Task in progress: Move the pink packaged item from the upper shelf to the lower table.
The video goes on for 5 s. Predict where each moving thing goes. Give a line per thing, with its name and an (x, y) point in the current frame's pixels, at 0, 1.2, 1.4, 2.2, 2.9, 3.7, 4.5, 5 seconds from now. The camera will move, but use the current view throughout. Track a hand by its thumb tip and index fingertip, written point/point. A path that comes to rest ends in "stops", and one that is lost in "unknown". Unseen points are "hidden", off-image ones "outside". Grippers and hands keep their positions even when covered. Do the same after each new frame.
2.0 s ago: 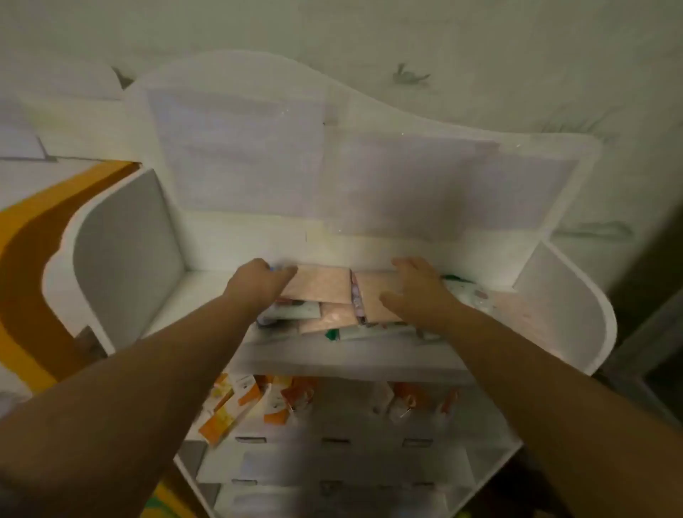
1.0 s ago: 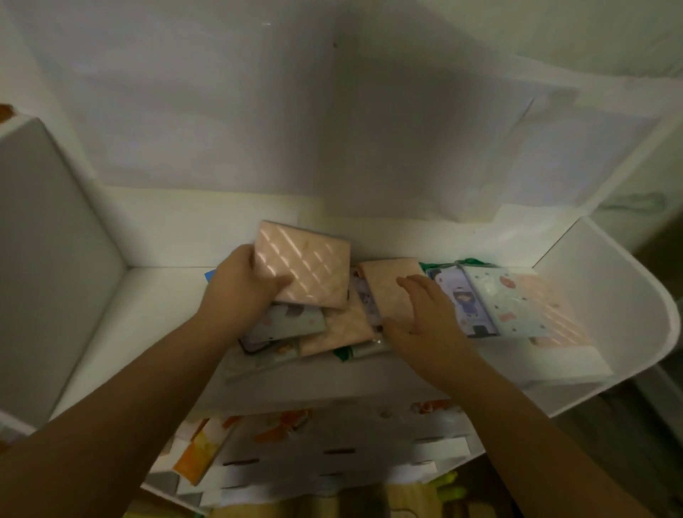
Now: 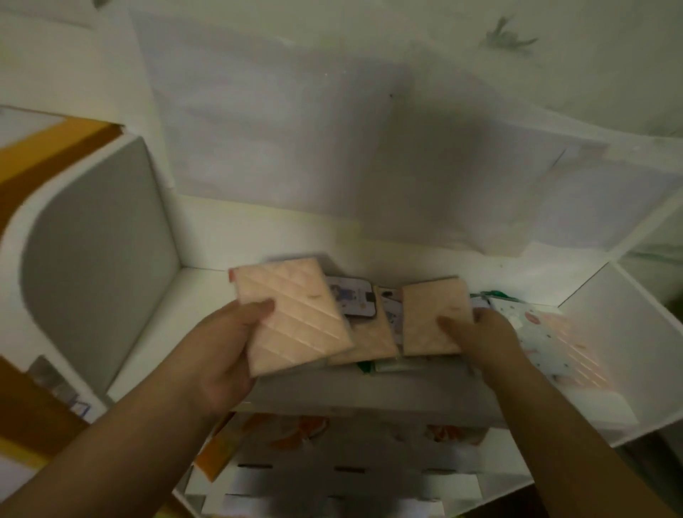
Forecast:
pink quilted packet: (290, 314) outside outside hidden outside outside outside outside
pink quilted packet: (438, 316) outside outside hidden outside outside outside outside
left hand: (276, 306)/(289, 296) outside outside unknown
right hand: (440, 313)/(462, 308) outside outside unknown

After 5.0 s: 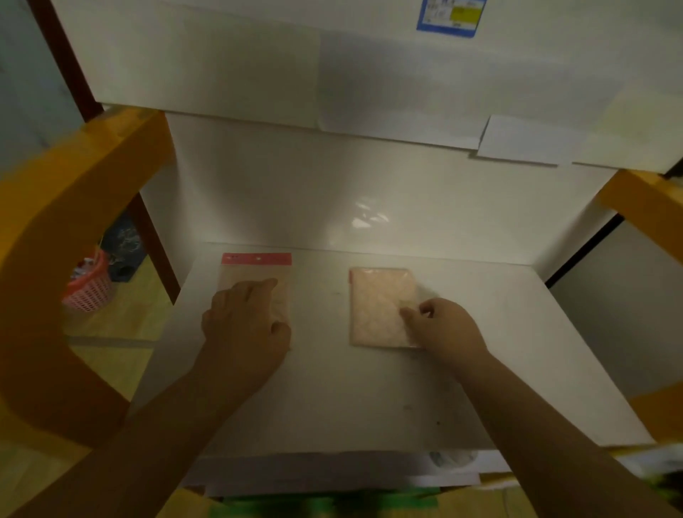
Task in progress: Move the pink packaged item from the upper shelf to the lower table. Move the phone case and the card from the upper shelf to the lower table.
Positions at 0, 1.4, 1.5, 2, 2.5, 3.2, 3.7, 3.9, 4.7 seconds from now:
pink quilted packet: (384, 308) (416, 318) stops
left hand: (279, 317)/(270, 277) outside outside outside outside outside outside outside outside
right hand: (404, 305)/(418, 326) outside outside outside outside outside outside outside outside

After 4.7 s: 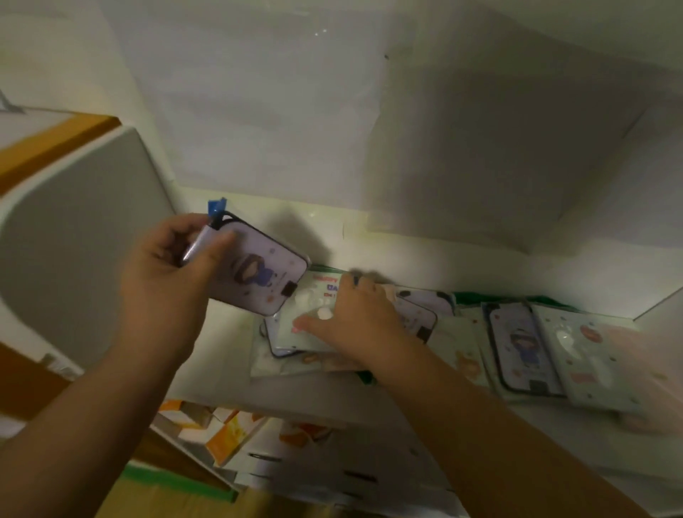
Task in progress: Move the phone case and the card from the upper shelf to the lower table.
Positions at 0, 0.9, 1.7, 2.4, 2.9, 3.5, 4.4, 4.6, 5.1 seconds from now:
purple cartoon phone case: (253, 268) (188, 328) outside outside outside outside outside outside outside
green Happy Day footprint card: (313, 311) (316, 296) outside outside outside (27, 280) (51, 281) stops
left hand: (231, 233)/(221, 218) (160, 261)/(177, 271) outside outside outside outside outside outside outside
right hand: (297, 320)/(343, 278) (341, 269)/(334, 279) outside outside outside (19, 265)/(53, 265) outside outside outside

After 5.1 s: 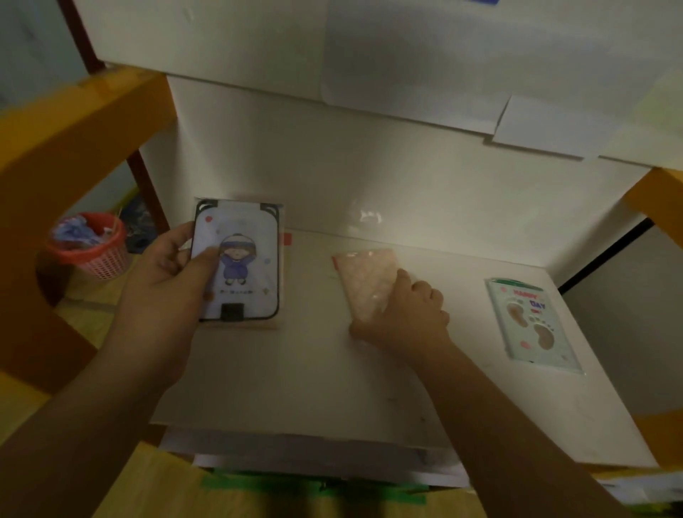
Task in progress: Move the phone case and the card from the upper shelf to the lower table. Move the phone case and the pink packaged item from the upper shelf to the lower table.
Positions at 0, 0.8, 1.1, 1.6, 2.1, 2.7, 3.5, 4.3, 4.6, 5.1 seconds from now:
pink quilted packet: (369, 284) (272, 272) (284, 271) (251, 265) stops
purple cartoon phone case: (237, 261) (193, 275) (219, 275) (340, 275) (389, 290) stops
left hand: (212, 244)/(211, 220) (162, 257)/(159, 226) (190, 256)/(189, 228) (318, 260)/(323, 242) (385, 291)/(382, 280) (568, 358)/(533, 317) outside outside outside outside
right hand: (346, 328)/(398, 276) (234, 320)/(294, 257) (252, 314)/(290, 261) (401, 317)/(410, 282) (495, 362)/(504, 327) (671, 443)/(658, 389) outside outside outside outside

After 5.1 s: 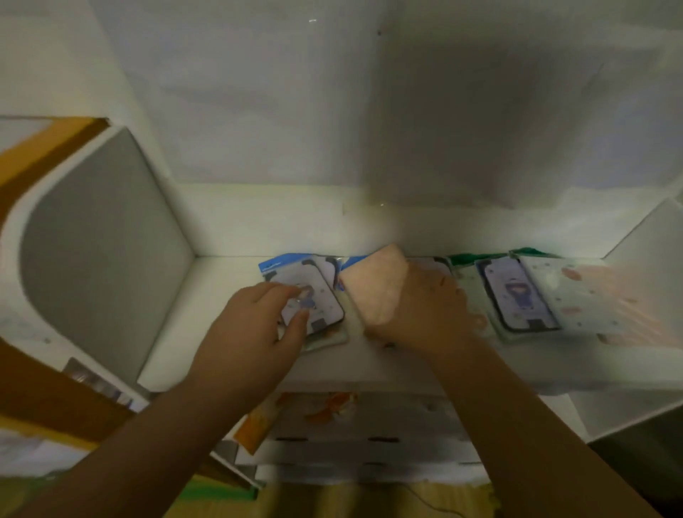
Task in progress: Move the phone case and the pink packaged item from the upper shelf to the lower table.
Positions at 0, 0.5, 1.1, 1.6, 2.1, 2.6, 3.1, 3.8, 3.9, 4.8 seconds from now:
pink quilted packet: (380, 288) (415, 298) (421, 301) (413, 304) (351, 299) (56, 336) outside outside outside outside
purple cartoon phone case: (306, 296) (312, 289) (288, 293) (291, 278) (229, 301) outside outside outside outside outside
left hand: (305, 308)/(302, 287) (347, 301)/(306, 268) (317, 317)/(275, 277) (276, 279)/(273, 272) (198, 309)/(206, 296) outside outside outside outside outside
right hand: (364, 327)/(403, 281) (430, 286)/(435, 282) (442, 292)/(445, 299) (448, 290)/(442, 298) (388, 291)/(380, 294) (114, 326)/(107, 335) outside outside outside outside

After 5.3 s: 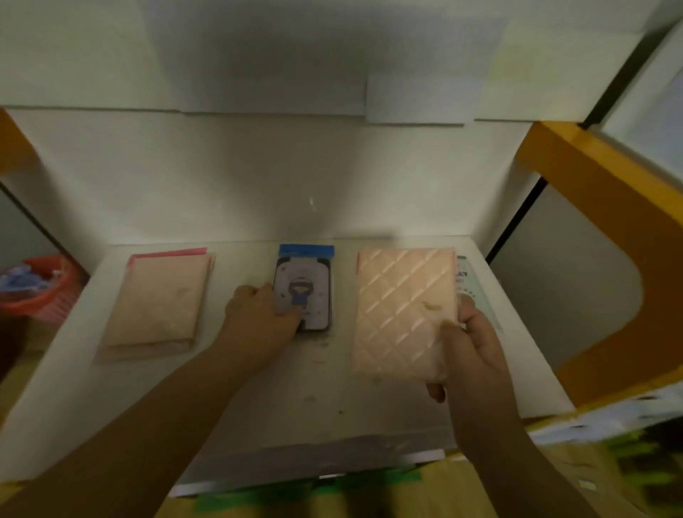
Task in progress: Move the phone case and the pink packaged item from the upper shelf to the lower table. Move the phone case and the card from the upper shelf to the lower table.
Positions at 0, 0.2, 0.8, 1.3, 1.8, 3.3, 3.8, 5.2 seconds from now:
pink quilted packet: (406, 313) (372, 314) (171, 299) (138, 297) (119, 301) hidden hidden hidden
left hand: (297, 309)/(280, 300) (279, 314)/(263, 291) (87, 359)/(99, 316) (49, 356)/(62, 310) (111, 323)/(115, 279) outside outside outside
right hand: (443, 321)/(430, 313) (414, 321)/(400, 318) (219, 288)/(218, 295) (169, 290)/(197, 291) (181, 296)/(207, 264) outside outside outside

